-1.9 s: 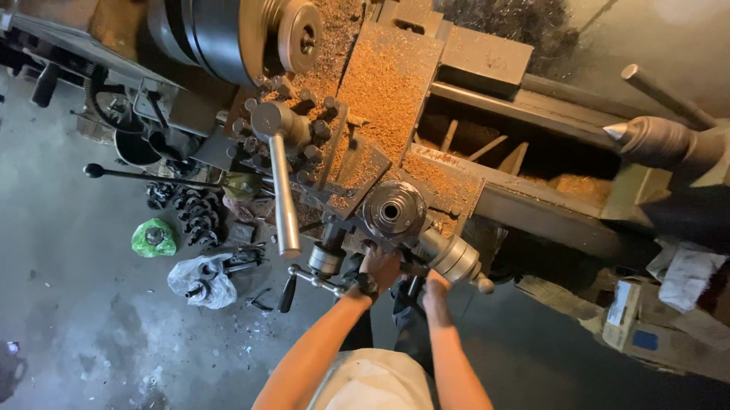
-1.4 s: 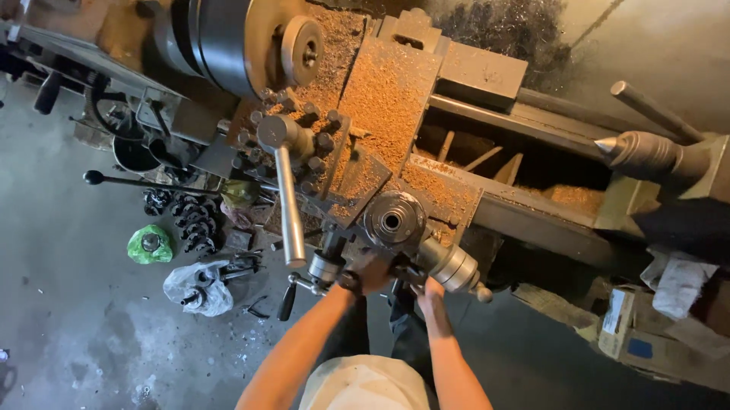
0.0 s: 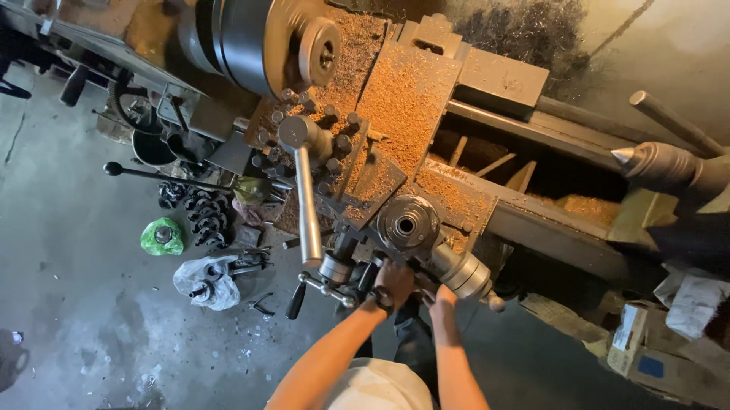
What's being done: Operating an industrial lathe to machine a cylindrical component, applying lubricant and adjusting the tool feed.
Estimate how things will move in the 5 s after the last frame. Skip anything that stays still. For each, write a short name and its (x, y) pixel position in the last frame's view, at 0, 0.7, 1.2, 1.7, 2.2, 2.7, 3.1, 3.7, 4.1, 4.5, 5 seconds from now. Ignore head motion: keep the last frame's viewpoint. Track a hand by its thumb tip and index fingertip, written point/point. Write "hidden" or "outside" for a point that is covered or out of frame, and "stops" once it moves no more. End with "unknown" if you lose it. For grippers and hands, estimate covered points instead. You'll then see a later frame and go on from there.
black carriage handwheel: (413, 277) (407, 278) (402, 275) (402, 271) (407, 277) (403, 267) (403, 279) (397, 270) (400, 276) (395, 276) (397, 265)
left hand: (419, 289)/(409, 275) (356, 298)/(323, 274) (355, 292)/(318, 272) (413, 280)/(380, 270) (386, 252)/(384, 255) (407, 264)/(378, 253) (384, 256)/(381, 257) (398, 276)/(383, 266) (379, 252)/(378, 253) (328, 258)/(327, 244) (181, 138)/(165, 116)
right hand: (447, 278)/(437, 275) (445, 277)/(439, 276) (427, 288)/(439, 273) (408, 281)/(416, 280) (434, 290)/(445, 273) (409, 281)/(419, 281) (432, 280)/(429, 271) (413, 287)/(419, 275) (414, 283)/(424, 271) (381, 267)/(406, 270) (414, 299)/(428, 296)

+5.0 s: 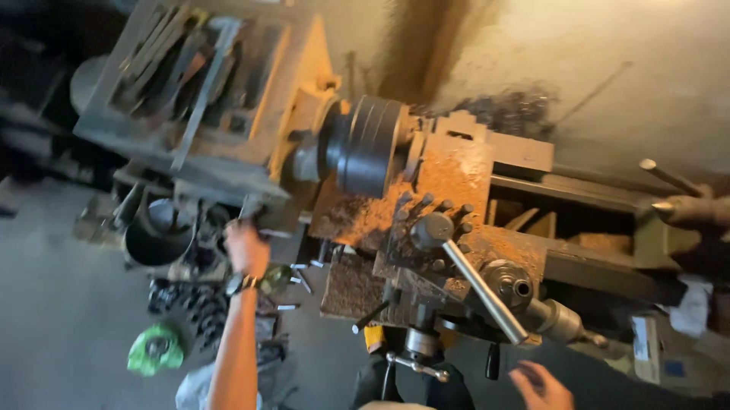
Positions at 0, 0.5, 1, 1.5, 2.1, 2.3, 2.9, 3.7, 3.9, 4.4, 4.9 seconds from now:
round metal clutch drum with hollow shaft: (508, 285) (505, 282) (637, 162) (439, 175) (426, 185) (427, 182) (518, 274) (531, 310) stops
black carriage handwheel: (477, 329) (477, 329) (477, 329) (477, 329) (477, 329) (477, 329) (477, 329) (477, 329) (476, 332) (472, 342) (468, 343)
silver cross-slide crank with black handle: (416, 367) (416, 367) (416, 367) (416, 367) (416, 367) (416, 367) (416, 367) (416, 367) (416, 367) (426, 374) (443, 373)
small black spindle switch lever: (251, 219) (256, 221) (256, 221) (256, 221) (256, 221) (256, 221) (256, 221) (263, 246) (268, 225) stops
left hand: (259, 238)/(246, 218) (376, 124)/(363, 91) (388, 103)/(364, 96) (391, 100)/(369, 94) (388, 103)/(366, 91) (386, 101)/(366, 92) (344, 172)/(335, 168) (282, 260)/(267, 263) (385, 325)/(359, 320) (464, 373)/(415, 368) (488, 373)/(462, 350)
right hand: (514, 370)/(521, 363) (495, 286)/(528, 274) (601, 200)/(620, 186) (451, 182)/(452, 164) (464, 176)/(444, 172) (458, 176)/(444, 172) (520, 276)/(527, 261) (526, 375)/(525, 367) (498, 349)/(496, 347) (490, 338)/(511, 350) (502, 343)/(494, 344)

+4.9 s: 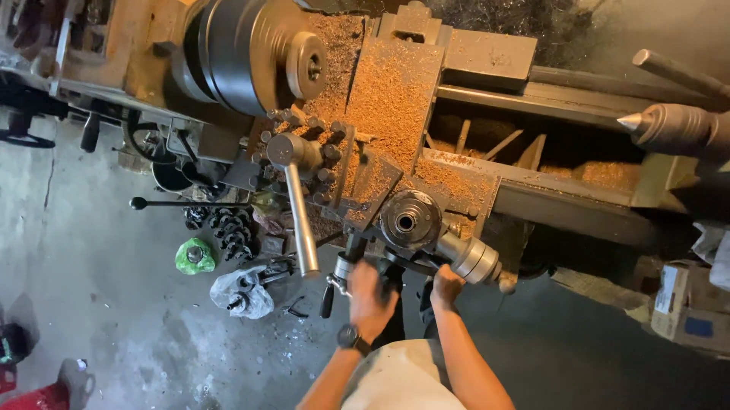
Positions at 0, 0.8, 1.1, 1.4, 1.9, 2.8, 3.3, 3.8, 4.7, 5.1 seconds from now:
round metal clutch drum with hollow shaft: (408, 221) (408, 221) (408, 221) (408, 221) (408, 221) (408, 221) (408, 221) (408, 221) (414, 220) (419, 190)
black carriage handwheel: (413, 265) (421, 267) (426, 268) (421, 275) (417, 265) (422, 275) (438, 285) (454, 292) (393, 260) (393, 260)
left hand: (391, 290)/(365, 267) (429, 282)/(421, 267) (434, 285)/(436, 277) (407, 280)/(402, 265) (430, 276)/(424, 269) (432, 293)/(426, 283) (461, 311)/(459, 300) (233, 233)/(229, 230) (162, 69)/(148, 42) (209, 1)/outside
right hand: (451, 267)/(448, 269) (448, 264)/(447, 265) (460, 264)/(450, 260) (457, 267)/(448, 263) (456, 269)/(450, 267) (429, 295)/(422, 288) (415, 297)/(402, 288) (394, 325)/(384, 322) (401, 223)/(450, 209) (415, 183)/(445, 188)

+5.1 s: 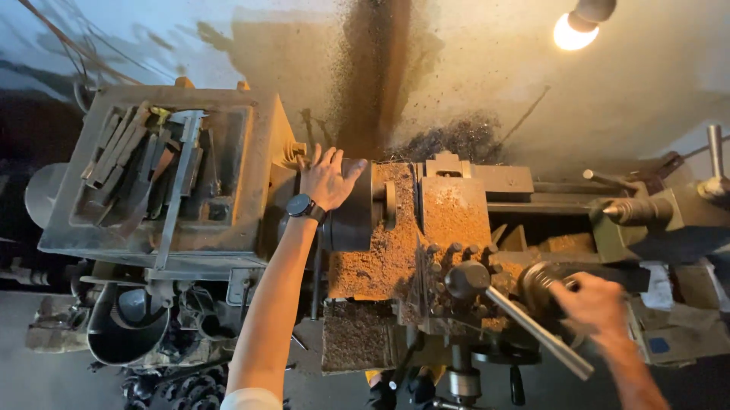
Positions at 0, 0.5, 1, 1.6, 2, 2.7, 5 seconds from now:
round metal clutch drum with hollow shaft: (547, 288) (468, 175) (406, 216) (400, 224) (474, 203) (529, 312) (510, 321)
left hand: (364, 166)/(339, 149) (366, 158)/(338, 154) (360, 164)/(334, 153) (357, 166)/(333, 152) (359, 165)/(337, 154) (248, 296)/(220, 299) (494, 384)/(468, 384)
right hand: (556, 283)/(571, 283) (479, 191)/(476, 185) (420, 221)/(419, 214) (419, 219)/(414, 215) (486, 218)/(490, 206) (541, 315)/(550, 309) (503, 386)/(510, 399)

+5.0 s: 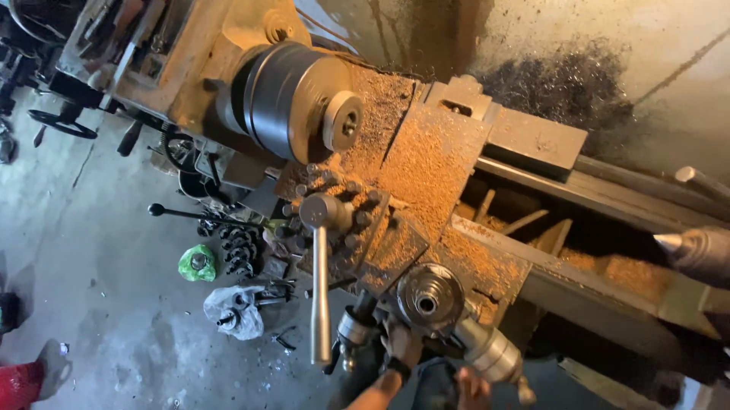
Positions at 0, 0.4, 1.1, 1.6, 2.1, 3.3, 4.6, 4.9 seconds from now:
black carriage handwheel: (428, 345) (430, 349) (436, 348) (433, 340) (431, 344) (432, 346) (422, 330) (422, 330)
left hand: (423, 359)/(399, 344) (405, 317)/(401, 319) (421, 328)/(413, 326) (426, 329)/(404, 316) (411, 316)/(408, 319) (407, 312)/(406, 314) (220, 188)/(214, 168) (210, 164)/(193, 144)
right hand: (461, 374)/(463, 390) (452, 369)/(459, 357) (445, 366)/(457, 344) (434, 359)/(443, 348) (445, 363)/(460, 345) (451, 365)/(459, 341) (415, 359)/(440, 352) (436, 369)/(458, 364)

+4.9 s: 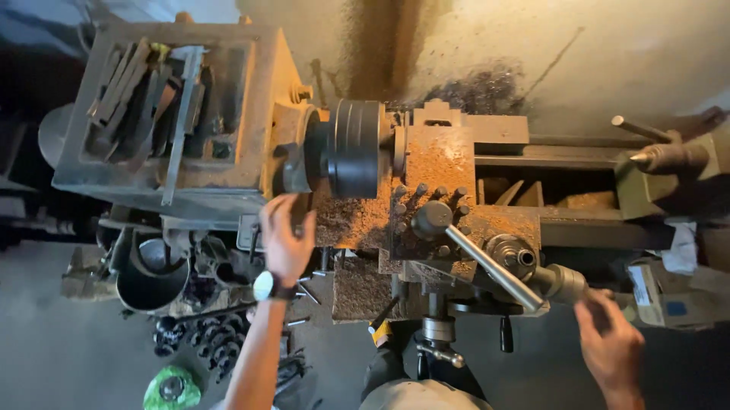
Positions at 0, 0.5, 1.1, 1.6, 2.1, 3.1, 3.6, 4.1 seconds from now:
round metal clutch drum with hollow shaft: (511, 257) (508, 254) (464, 142) (418, 174) (414, 178) (505, 253) (501, 265) (501, 265)
silver cross-slide crank with black handle: (439, 353) (439, 353) (439, 353) (439, 353) (439, 353) (439, 353) (439, 353) (457, 354)
small black spindle switch lever: (253, 239) (253, 239) (253, 239) (253, 239) (253, 239) (264, 240) (281, 244) (305, 239)
left hand: (310, 212)/(290, 197) (367, 108)/(344, 94) (371, 111)/(345, 102) (369, 111)/(346, 93) (372, 110)/(347, 97) (261, 247)/(242, 247) (281, 252)/(268, 269) (473, 351)/(445, 351)
right hand: (571, 306)/(583, 294) (515, 259)/(518, 258) (476, 161)/(471, 145) (432, 176)/(433, 164) (441, 167)/(428, 164) (514, 260)/(529, 250) (552, 332)/(550, 332) (490, 302)/(525, 313)

